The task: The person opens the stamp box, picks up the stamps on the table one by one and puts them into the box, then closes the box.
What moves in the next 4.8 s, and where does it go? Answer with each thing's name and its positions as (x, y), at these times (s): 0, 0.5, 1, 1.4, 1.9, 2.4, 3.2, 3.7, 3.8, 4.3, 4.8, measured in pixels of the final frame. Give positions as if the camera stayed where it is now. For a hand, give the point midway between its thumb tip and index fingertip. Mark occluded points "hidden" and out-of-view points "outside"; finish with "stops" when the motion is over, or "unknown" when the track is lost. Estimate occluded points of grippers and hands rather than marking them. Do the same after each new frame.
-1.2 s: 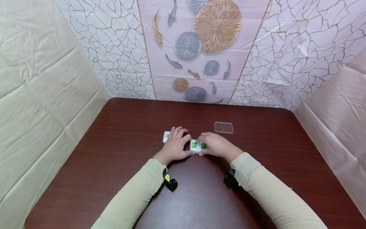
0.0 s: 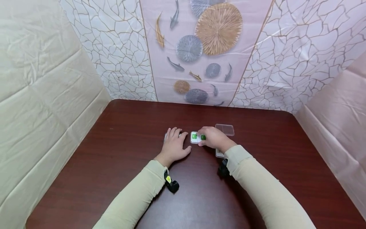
clear plastic lid: (225, 130) (225, 130) (225, 130) (226, 134) (226, 143) (225, 151) (225, 151) (223, 151) (223, 149) (223, 139) (224, 139)
white box with brown stamps: (222, 153) (222, 153) (222, 153) (222, 153) (222, 153) (222, 153) (225, 153) (223, 151) (223, 150) (223, 140) (224, 140)
left hand: (192, 140) (193, 140) (212, 146) (220, 150) (219, 149) (220, 148) (220, 150) (219, 150) (219, 148) (218, 145) (206, 140)
right hand: (201, 139) (208, 131) (226, 130) (227, 135) (227, 144) (226, 150) (225, 152) (225, 152) (225, 151) (224, 141) (226, 140)

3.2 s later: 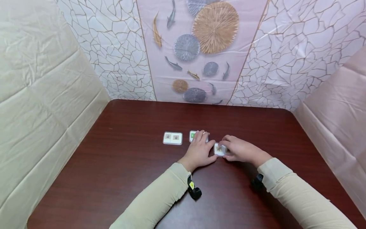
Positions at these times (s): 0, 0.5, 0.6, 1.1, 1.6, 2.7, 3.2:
clear plastic lid: (223, 149) (221, 149) (221, 148) (222, 138) (222, 138) (223, 138) hidden
white box with brown stamps: (223, 151) (221, 150) (221, 148) (222, 138) (222, 138) (223, 139) hidden
left hand: (218, 148) (218, 148) (217, 147) (217, 143) (204, 139) (184, 136) (184, 135)
right hand: (224, 150) (223, 151) (223, 149) (223, 139) stops

